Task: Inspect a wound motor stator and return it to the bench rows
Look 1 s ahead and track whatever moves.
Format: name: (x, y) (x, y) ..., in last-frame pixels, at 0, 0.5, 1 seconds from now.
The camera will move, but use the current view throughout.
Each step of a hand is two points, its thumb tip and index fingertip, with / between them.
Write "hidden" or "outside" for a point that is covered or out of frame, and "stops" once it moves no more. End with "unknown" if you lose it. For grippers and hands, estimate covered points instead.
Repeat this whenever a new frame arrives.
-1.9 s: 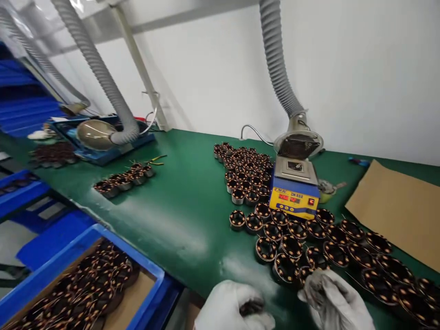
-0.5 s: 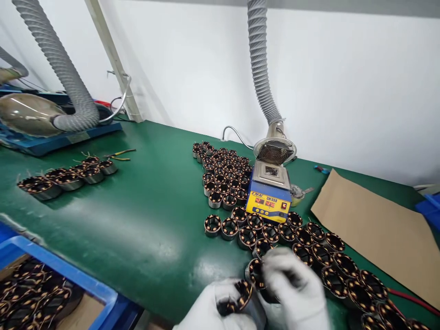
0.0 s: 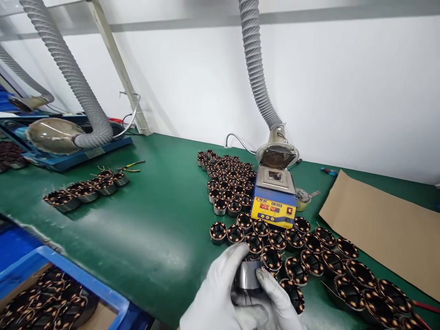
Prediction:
copper-wound motor stator: (250, 273) (248, 281) (244, 283)
right hand: (260, 279)/(252, 270) (259, 271)/(239, 269) (253, 275)/(231, 274)

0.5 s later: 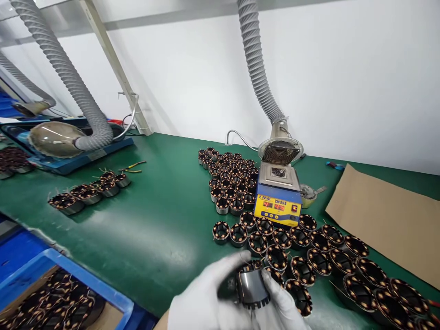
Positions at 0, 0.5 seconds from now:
right hand: (264, 274)/(243, 272) (257, 279)/(234, 278)

